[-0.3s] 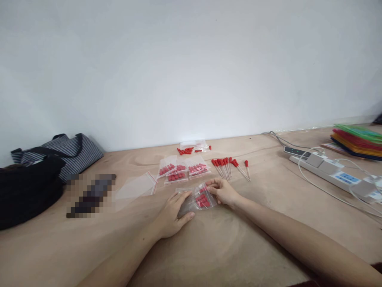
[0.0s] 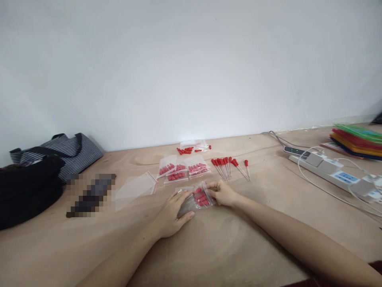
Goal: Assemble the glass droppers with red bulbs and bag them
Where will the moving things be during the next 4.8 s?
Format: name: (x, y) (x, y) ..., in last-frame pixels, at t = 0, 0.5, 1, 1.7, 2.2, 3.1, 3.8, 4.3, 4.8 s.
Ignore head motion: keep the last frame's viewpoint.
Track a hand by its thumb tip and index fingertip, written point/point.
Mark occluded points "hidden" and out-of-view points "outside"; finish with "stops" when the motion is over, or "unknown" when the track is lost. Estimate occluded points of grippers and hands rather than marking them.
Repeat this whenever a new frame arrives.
clear zip bag of droppers: (197, 199) (199, 199) (199, 199) (199, 200) (198, 198) (200, 197) (203, 202) (207, 195) (203, 189)
glass dropper with red bulb: (230, 166) (230, 166) (230, 171) (225, 179) (204, 188) (196, 191) hidden hidden hidden
left hand: (192, 213)/(195, 193) (192, 213)/(194, 195) (192, 213)/(194, 197) (192, 213)/(195, 199) (192, 212)/(195, 194) (192, 213)/(195, 192) (188, 206)/(197, 206) (196, 198)/(202, 192) (194, 204)/(195, 207)
right hand: (203, 191)/(203, 195) (237, 168)/(237, 166) (228, 168)/(233, 157) (222, 176)/(229, 176) (209, 185)/(212, 186) (200, 185)/(208, 183) (218, 200)/(215, 197) (225, 204)/(221, 203) (221, 198)/(219, 199)

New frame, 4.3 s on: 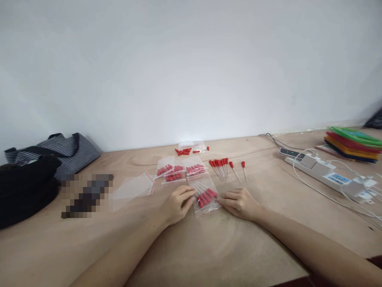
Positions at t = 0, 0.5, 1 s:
clear zip bag of droppers: (204, 196) (201, 190) (200, 189)
left hand: (194, 199)/(200, 193) (191, 205)/(192, 208) (193, 202)/(194, 206)
right hand: (222, 204)/(218, 204) (218, 199)/(216, 199) (214, 199)/(214, 200)

